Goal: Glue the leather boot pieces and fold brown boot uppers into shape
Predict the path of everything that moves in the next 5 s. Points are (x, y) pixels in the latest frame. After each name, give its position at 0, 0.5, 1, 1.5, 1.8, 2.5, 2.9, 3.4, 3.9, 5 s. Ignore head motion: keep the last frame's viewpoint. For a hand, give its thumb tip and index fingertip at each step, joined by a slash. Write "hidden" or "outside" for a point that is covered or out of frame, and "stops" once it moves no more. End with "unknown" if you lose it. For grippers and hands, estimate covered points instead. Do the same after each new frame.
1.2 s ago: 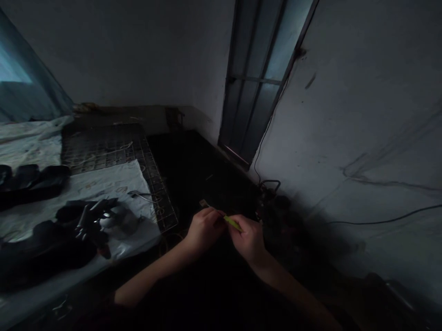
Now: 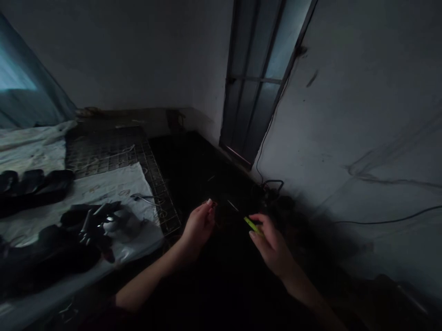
thin tool with lime-green handle: (249, 222) (235, 223) (232, 222) (241, 223) (245, 227) (232, 225) (253, 216) (233, 226) (232, 225) (236, 222)
small metal nozzle cap: (212, 204) (212, 205) (216, 208) (219, 212) (211, 206) (213, 207) (205, 205) (209, 203) (210, 205) (215, 209)
left hand: (213, 200)/(212, 207) (212, 201)/(210, 210) (216, 204)/(214, 212) (221, 207)/(218, 214) (212, 201)/(208, 210) (215, 203)/(213, 213) (205, 200)/(201, 210) (209, 199)/(209, 209) (211, 201)/(209, 212) (218, 206)/(211, 213)
right hand: (252, 229)/(249, 221) (241, 231)/(235, 227) (236, 227)/(233, 229) (247, 225)/(244, 228) (250, 229)/(245, 232) (238, 232)/(232, 228) (250, 225)/(246, 222) (238, 232)/(232, 226) (239, 232)/(231, 224) (241, 221)/(243, 227)

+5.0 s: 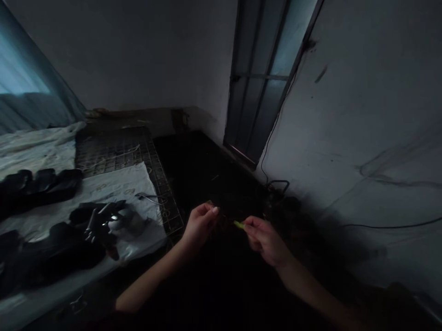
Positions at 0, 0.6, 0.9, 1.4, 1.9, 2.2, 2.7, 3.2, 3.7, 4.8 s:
thin tool with lime-green handle: (238, 224) (239, 223) (234, 224) (228, 227) (229, 230) (242, 225) (232, 231) (233, 230) (228, 230) (231, 234)
small metal nozzle cap: (217, 211) (210, 204) (211, 205) (212, 209) (212, 212) (205, 206) (208, 208) (209, 209) (207, 207) (208, 211)
left hand: (220, 208)/(213, 214) (209, 201)/(209, 208) (210, 202)/(208, 210) (212, 206)/(208, 215) (213, 207)/(210, 217) (202, 204)/(200, 214) (207, 205)/(207, 215) (210, 207)/(205, 215) (204, 205)/(204, 210) (206, 210)/(207, 214)
right hand: (243, 224)/(245, 230) (245, 228)/(240, 229) (239, 230)/(233, 227) (233, 234)/(228, 226) (234, 239)/(231, 229) (245, 235)/(241, 226) (238, 241)/(231, 232) (240, 238)/(233, 230) (232, 239)/(228, 228) (237, 241)/(230, 235)

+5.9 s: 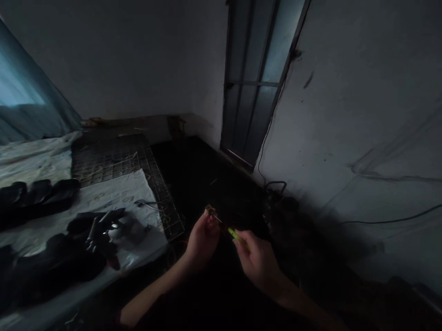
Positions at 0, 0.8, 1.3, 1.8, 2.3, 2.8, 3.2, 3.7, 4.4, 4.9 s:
small metal nozzle cap: (211, 211) (207, 209) (210, 210) (214, 214) (219, 219) (219, 223) (210, 215) (216, 221) (212, 218) (217, 221)
left hand: (209, 210)/(210, 213) (207, 209)/(205, 215) (210, 207)/(211, 214) (216, 215)/(212, 220) (221, 220)/(216, 224) (217, 217)/(213, 225) (210, 212)/(210, 222) (216, 216)/(212, 225) (215, 215)/(210, 224) (218, 219)/(213, 226)
right hand: (237, 240)/(232, 234) (241, 235)/(235, 229) (240, 237)/(232, 230) (241, 233)/(236, 234) (239, 241)/(234, 238) (244, 245)/(235, 236) (247, 246)/(238, 237) (244, 245)/(237, 236) (238, 246)/(233, 237) (238, 246)/(233, 239)

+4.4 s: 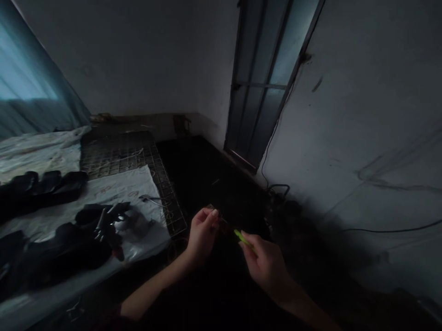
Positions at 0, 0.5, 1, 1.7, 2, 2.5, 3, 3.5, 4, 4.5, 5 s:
thin tool with lime-green handle: (238, 234) (238, 232) (238, 234) (240, 231) (240, 230) (240, 227) (245, 229) (241, 223) (239, 226) (249, 228) (242, 228)
left hand: (220, 211)/(215, 219) (223, 214)/(218, 221) (222, 213)/(216, 220) (224, 212)/(217, 219) (221, 209)/(216, 216) (221, 208)/(215, 216) (216, 202)/(213, 211) (214, 199)/(212, 212) (220, 207)/(214, 217) (217, 204)/(212, 215) (222, 206)/(213, 217)
right hand: (242, 242)/(237, 233) (242, 242)/(238, 235) (242, 242)/(238, 236) (243, 241)/(239, 234) (244, 240)/(240, 233) (245, 237)/(240, 230) (251, 233)/(246, 234) (247, 231)/(241, 225) (247, 233)/(239, 229) (254, 235)/(248, 234) (249, 233)/(241, 230)

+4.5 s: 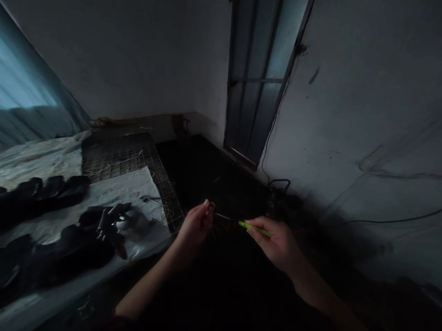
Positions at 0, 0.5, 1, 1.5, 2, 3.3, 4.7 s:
thin tool with lime-green handle: (243, 223) (236, 223) (243, 218) (244, 222) (234, 219) (241, 239) (245, 221)
left hand: (210, 202)/(208, 212) (215, 204)/(208, 214) (220, 206)/(215, 213) (215, 198)/(211, 207) (214, 198)/(210, 208) (217, 205)/(213, 209) (217, 208)/(214, 214)
right hand: (248, 230)/(242, 229) (242, 228)/(234, 226) (248, 222)/(243, 224) (248, 228)/(243, 225) (241, 226)/(233, 221) (247, 236)/(242, 238) (250, 223)/(245, 224)

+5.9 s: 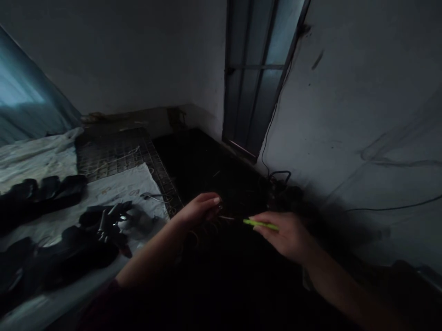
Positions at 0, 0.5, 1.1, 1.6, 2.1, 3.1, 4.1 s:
thin tool with lime-green handle: (249, 222) (245, 215) (247, 213) (251, 215) (257, 224) (261, 242) (265, 235)
small metal nozzle cap: (219, 205) (218, 200) (219, 203) (222, 199) (222, 216) (223, 232) (222, 219)
left hand: (221, 199)/(220, 206) (221, 194)/(217, 203) (222, 200)/(218, 206) (224, 203)/(225, 195) (221, 219)/(219, 214) (220, 243)/(225, 232) (217, 217)/(224, 213)
right hand: (251, 227)/(243, 225) (254, 221)/(245, 216) (253, 218)/(247, 216) (259, 221)/(251, 215) (265, 229)/(257, 226) (268, 245)/(261, 241) (274, 241)/(264, 237)

